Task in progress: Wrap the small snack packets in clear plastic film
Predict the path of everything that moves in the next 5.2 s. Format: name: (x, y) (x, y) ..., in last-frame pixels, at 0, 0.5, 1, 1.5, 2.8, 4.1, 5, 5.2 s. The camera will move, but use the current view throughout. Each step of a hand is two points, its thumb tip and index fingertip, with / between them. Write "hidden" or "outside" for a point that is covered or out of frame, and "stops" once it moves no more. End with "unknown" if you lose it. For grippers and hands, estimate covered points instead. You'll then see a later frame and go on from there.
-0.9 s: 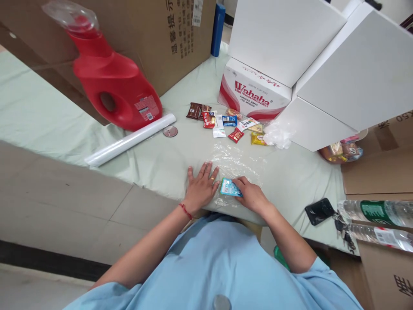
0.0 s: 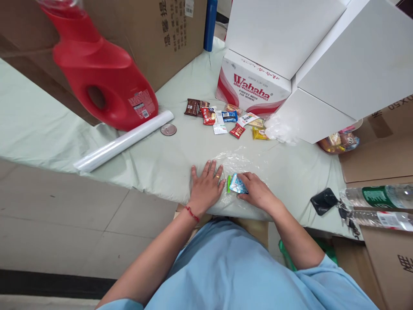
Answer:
blue and green snack packet: (237, 184) (241, 184) (241, 172) (236, 173) (239, 175) (246, 176) (252, 175) (248, 175)
clear plastic film sheet: (239, 178) (239, 178) (239, 178) (239, 178) (239, 178) (242, 173) (248, 171) (252, 171)
left hand: (224, 180)/(224, 167) (225, 180)/(223, 165) (224, 180)/(222, 164) (225, 179)/(222, 164) (224, 178)/(220, 162) (217, 168)/(216, 169) (246, 180)/(258, 178) (245, 184)/(253, 178)
right hand: (241, 195)/(236, 176) (246, 193)/(241, 177) (246, 181)/(242, 165) (238, 181)/(232, 166) (241, 180)/(237, 169) (266, 183)/(264, 185) (267, 175)/(264, 176) (267, 170)/(263, 171)

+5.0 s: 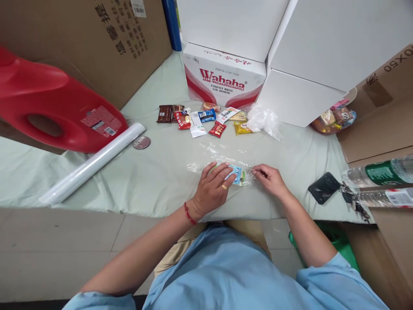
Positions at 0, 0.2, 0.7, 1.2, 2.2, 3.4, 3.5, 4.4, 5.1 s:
blue and green snack packet: (234, 176) (233, 175) (231, 174) (225, 174) (229, 171) (217, 174) (219, 173) (228, 173) (226, 178)
clear plastic film sheet: (230, 171) (236, 170) (232, 168) (223, 171) (228, 171) (213, 173) (213, 173) (228, 173) (225, 178)
left hand: (226, 183)/(239, 178) (228, 186)/(238, 178) (217, 173)/(213, 163) (206, 167)/(205, 166) (230, 182)/(234, 176) (209, 177)/(206, 167) (204, 173)/(192, 164) (230, 191)/(236, 181) (221, 177)/(220, 173)
right hand: (253, 172)/(251, 174) (253, 167)/(251, 168) (232, 154)/(234, 144) (233, 173)/(226, 172) (233, 187)/(227, 186) (229, 174)/(224, 169) (230, 178)/(225, 168) (244, 178)/(244, 170) (243, 171)/(237, 166)

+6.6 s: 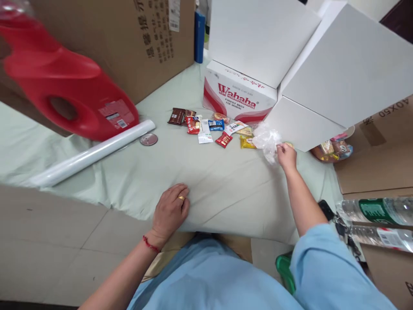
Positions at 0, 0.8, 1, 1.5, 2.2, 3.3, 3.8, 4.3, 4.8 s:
clear plastic film sheet: (271, 150) (210, 213) (215, 206) (220, 197) (228, 198) (229, 194) (221, 188) (224, 183) (220, 189)
left hand: (186, 196)/(192, 190) (200, 196)/(197, 201) (180, 188)/(184, 184) (206, 189)/(192, 174) (199, 165)/(199, 165) (199, 203)/(206, 195) (203, 185)/(206, 175) (204, 189)/(206, 172) (205, 190)/(206, 172)
right hand: (275, 147)/(274, 147) (235, 194)/(236, 194) (235, 197)/(236, 197) (249, 195)/(239, 203) (257, 201)/(252, 213) (259, 162)/(257, 170) (239, 199)/(235, 186) (254, 169)/(250, 164) (248, 136)/(246, 132)

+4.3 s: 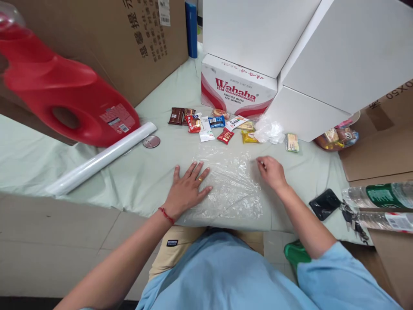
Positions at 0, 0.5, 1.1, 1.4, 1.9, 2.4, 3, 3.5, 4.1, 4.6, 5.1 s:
yellow snack packet: (250, 138) (252, 131) (227, 177) (225, 176) (227, 176) (227, 176) (227, 176) (226, 176) (220, 175) (217, 173) (216, 171)
clear plastic film sheet: (229, 179) (226, 185) (226, 185) (226, 185) (226, 185) (223, 177) (225, 176) (224, 172) (212, 172) (215, 174) (223, 175)
left hand: (210, 187)/(211, 169) (211, 187)/(210, 170) (211, 187)/(209, 166) (211, 186)/(207, 165) (207, 182)/(207, 166) (183, 196)/(201, 184) (170, 168)/(171, 163) (222, 184)/(229, 178) (215, 193)/(224, 188) (192, 172)/(186, 168) (221, 183)/(224, 176)
right hand: (258, 163)/(254, 158) (250, 131)/(248, 126) (231, 181)/(232, 169) (225, 182)/(221, 170) (234, 209)/(232, 190) (244, 187)/(239, 186) (249, 161)/(247, 160) (231, 159)/(233, 157) (221, 183)/(212, 176) (218, 189)/(208, 183) (221, 192)/(211, 183)

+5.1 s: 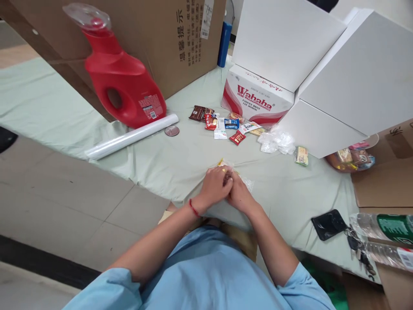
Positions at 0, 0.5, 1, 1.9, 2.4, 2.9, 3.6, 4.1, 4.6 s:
yellow snack packet: (223, 166) (225, 172) (216, 167) (234, 169) (325, 164) (312, 157) stops
clear plastic film sheet: (229, 171) (231, 176) (216, 169) (233, 169) (323, 164) (312, 157) (310, 159) stops
clear plastic film sheet: hidden hidden hidden hidden hidden hidden (259, 158) (235, 185) (230, 190)
left hand: (225, 178)/(229, 172) (226, 191)/(234, 177) (226, 191)/(231, 181) (223, 203)/(231, 194) (224, 197)/(230, 194) (223, 194)/(227, 194) (222, 192)/(225, 191) (234, 199)/(232, 185) (226, 192)/(219, 202)
right hand: (224, 187)/(216, 177) (245, 184)/(247, 184) (219, 162)/(222, 162) (242, 173)/(246, 172) (321, 167)/(333, 175) (314, 161)/(319, 160) (261, 162)/(262, 166) (239, 193)/(242, 195) (236, 199)/(245, 188)

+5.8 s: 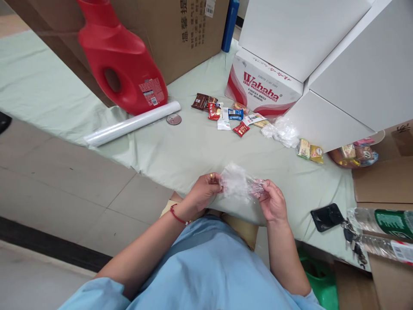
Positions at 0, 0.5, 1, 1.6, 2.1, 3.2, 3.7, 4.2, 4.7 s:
clear plastic film sheet: (239, 183) (244, 191) (249, 186) (229, 179) (227, 179) (232, 179) (237, 175) (233, 177) (232, 178)
left hand: (224, 189)/(223, 182) (234, 186)/(232, 181) (238, 177)/(234, 179) (204, 155)/(200, 155) (193, 171)/(195, 172) (213, 195)/(220, 192) (204, 195)/(215, 187) (214, 173)/(207, 180) (209, 172)/(213, 159)
right hand: (262, 184)/(263, 188) (263, 189)/(264, 192) (272, 190)/(273, 193) (270, 182)/(272, 181) (262, 196)/(261, 188) (259, 194)/(259, 198) (268, 162)/(271, 165) (261, 175)/(256, 173) (267, 167)/(262, 166)

